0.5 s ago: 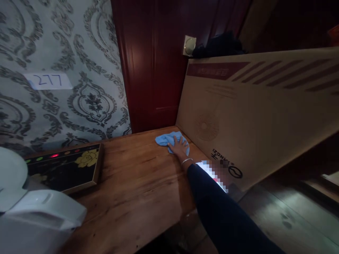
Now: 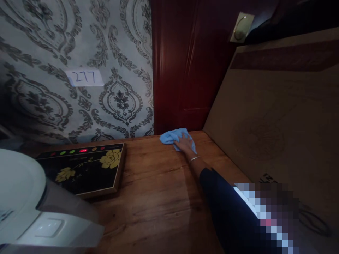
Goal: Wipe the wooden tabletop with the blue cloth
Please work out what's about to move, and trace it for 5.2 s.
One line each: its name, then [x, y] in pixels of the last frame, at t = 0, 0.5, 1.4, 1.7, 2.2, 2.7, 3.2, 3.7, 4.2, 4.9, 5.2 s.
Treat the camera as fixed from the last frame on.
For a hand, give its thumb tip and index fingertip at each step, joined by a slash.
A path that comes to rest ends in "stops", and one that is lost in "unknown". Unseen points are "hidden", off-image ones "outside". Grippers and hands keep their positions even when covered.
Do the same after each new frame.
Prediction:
blue cloth: [178, 138] [143, 151] [157, 227] [157, 217] outside [207, 181] [207, 158] [199, 146] [142, 148] [151, 189] [184, 187]
right hand: [175, 141]/[176, 136] [138, 160]/[138, 152] [172, 246]/[162, 220] [155, 244]/[153, 213] outside [207, 193]/[206, 180] [203, 163]/[205, 157] [193, 148]/[195, 144] [134, 156]/[136, 150] [158, 205]/[153, 189] [182, 205]/[181, 191]

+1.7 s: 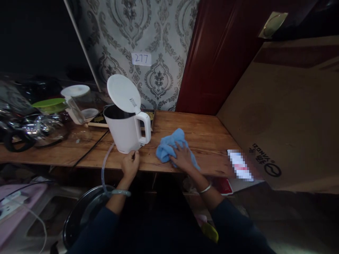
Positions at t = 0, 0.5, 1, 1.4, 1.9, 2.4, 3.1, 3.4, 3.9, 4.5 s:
blue cloth: [173, 147] [161, 156] [208, 140] [212, 130] [208, 122] [166, 115] [170, 136] [191, 141] [151, 163] [144, 161]
left hand: [137, 152]/[137, 159] [144, 151]/[143, 152] [158, 152]/[156, 153] [158, 153]/[157, 154] [158, 155]/[158, 156] [156, 156]/[157, 158] [158, 155]/[159, 157] [157, 157]/[159, 159] [136, 166]/[139, 168] [111, 164]/[111, 164]
right hand: [170, 156]/[171, 146] [162, 169]/[160, 157] [206, 146]/[208, 140] [208, 132]/[211, 129] [203, 123]/[205, 121] [160, 119]/[161, 116] [173, 144]/[171, 137] [188, 149]/[188, 144] [149, 172]/[144, 164] [148, 170]/[143, 160]

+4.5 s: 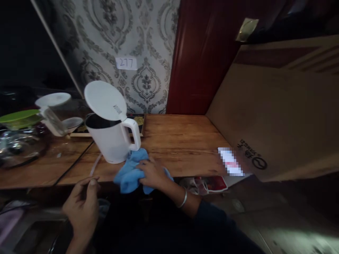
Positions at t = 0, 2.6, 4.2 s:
blue cloth: [135, 170] [152, 121] [196, 147]
left hand: [96, 180]/[96, 180] [146, 162]/[147, 167] [148, 161]/[147, 163]
right hand: [140, 180]/[134, 170] [149, 126]/[149, 122] [206, 144]/[206, 137]

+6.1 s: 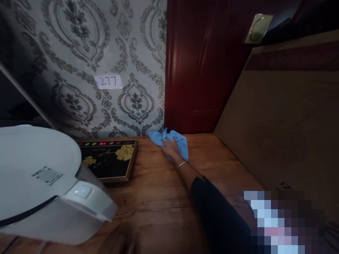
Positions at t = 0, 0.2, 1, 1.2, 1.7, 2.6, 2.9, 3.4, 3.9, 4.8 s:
blue cloth: [171, 142] [156, 147] [155, 218] [174, 219] [207, 195] [221, 205] [216, 186] [164, 211] [153, 206] [217, 173]
right hand: [162, 146]/[161, 142] [144, 152]/[143, 147] outside/[124, 238] [164, 250]/[157, 227] [196, 204]/[192, 189] [212, 215]/[206, 199] [204, 190]/[201, 178] [151, 243]/[147, 219] [126, 250]/[123, 236] [208, 175]/[206, 165]

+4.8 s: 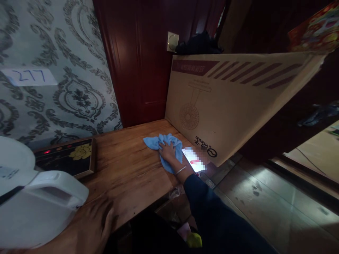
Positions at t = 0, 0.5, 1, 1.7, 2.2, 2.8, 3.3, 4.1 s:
blue cloth: [166, 146] [165, 131] [118, 140] [117, 163] [119, 199] [75, 253] outside [163, 156]
right hand: [160, 149]/[159, 144] [159, 132]/[159, 129] [109, 146]/[107, 143] [104, 178]/[99, 172] [110, 227]/[99, 225] [97, 253]/outside outside [164, 162]/[161, 157]

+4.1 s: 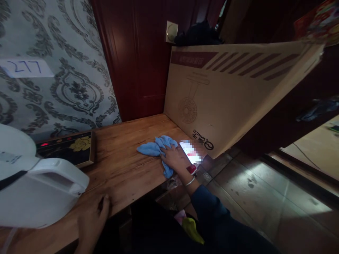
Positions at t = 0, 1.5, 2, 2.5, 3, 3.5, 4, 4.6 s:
blue cloth: [160, 149] [112, 138] [113, 165] [150, 172] [158, 150] [144, 167] [135, 180] [151, 151]
right hand: [161, 154]/[159, 150] [107, 145]/[106, 143] [105, 184]/[101, 179] [157, 184]/[149, 179] [159, 155]/[155, 150] [146, 178]/[140, 175] [147, 182]/[137, 177] [152, 159]/[148, 152]

